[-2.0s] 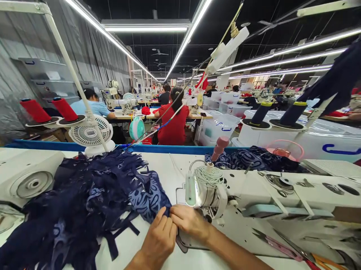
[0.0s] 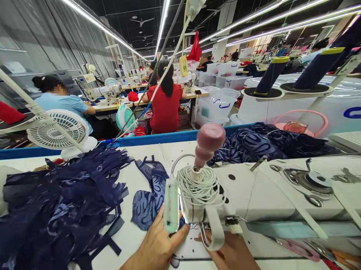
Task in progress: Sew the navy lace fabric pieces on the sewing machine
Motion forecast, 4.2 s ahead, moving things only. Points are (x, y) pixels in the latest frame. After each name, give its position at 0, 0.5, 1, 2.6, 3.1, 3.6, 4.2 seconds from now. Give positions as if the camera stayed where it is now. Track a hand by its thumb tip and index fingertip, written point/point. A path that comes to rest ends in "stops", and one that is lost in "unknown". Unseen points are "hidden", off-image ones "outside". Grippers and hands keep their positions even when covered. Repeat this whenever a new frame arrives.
left hand: (176, 238)/(190, 226) (172, 237)/(192, 231) (177, 233)/(196, 228) (179, 220)/(182, 225) (178, 220)/(183, 226) (178, 226)/(190, 227) (177, 228)/(189, 226)
right hand: (210, 239)/(199, 237) (212, 238)/(207, 244) (214, 240)/(209, 245) unknown

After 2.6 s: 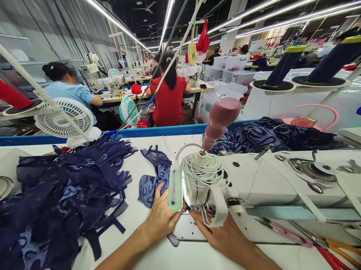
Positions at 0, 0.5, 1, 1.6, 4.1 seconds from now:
navy lace fabric piece: (156, 178) (155, 178) (155, 179) (154, 179) outside
left hand: (180, 205)/(183, 210) (180, 206)/(184, 211) (179, 211)/(190, 212) (178, 212)/(190, 211) outside

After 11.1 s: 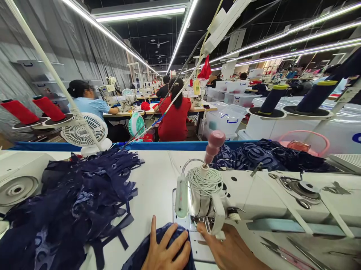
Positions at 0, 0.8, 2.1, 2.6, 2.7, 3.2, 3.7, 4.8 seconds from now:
navy lace fabric piece: (161, 246) (166, 241) (164, 236) (159, 234) (158, 233) (159, 234) (155, 225) (155, 224)
left hand: outside/(189, 243) (197, 245)/(196, 229) (174, 248)/(185, 251) (187, 235)/(193, 237) (187, 236)/(194, 239) (187, 238)/(197, 237) (186, 233)/(196, 232) (187, 231)/(195, 228)
right hand: (217, 238)/(198, 228) (217, 239)/(210, 247) unknown

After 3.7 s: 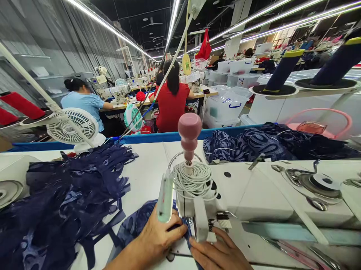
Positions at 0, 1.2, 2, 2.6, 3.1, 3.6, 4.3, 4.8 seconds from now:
navy lace fabric piece: (144, 224) (145, 222) (148, 225) (146, 217) (148, 215) (149, 216) (145, 215) (144, 215)
left hand: (177, 230)/(187, 229) (178, 228)/(187, 225) (181, 243)/(189, 240) (181, 233)/(186, 227) (178, 235)/(185, 234) (183, 241)/(188, 237) (176, 234)/(186, 233) (180, 241)/(188, 234)

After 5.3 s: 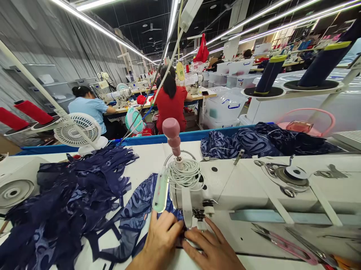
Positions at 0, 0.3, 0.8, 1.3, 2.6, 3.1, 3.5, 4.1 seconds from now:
navy lace fabric piece: (140, 214) (139, 210) (141, 207) (141, 208) (136, 205) (117, 254) (157, 238) (159, 231)
left hand: (177, 225)/(185, 223) (174, 228)/(184, 225) (173, 222)/(185, 219) (174, 227)/(188, 219) (151, 224)/(164, 223) unknown
right hand: (190, 244)/(185, 242) (190, 242)/(185, 243) (193, 244)/(183, 231) (206, 232)/(192, 234) (203, 236)/(184, 225) (139, 262)/(132, 262) unknown

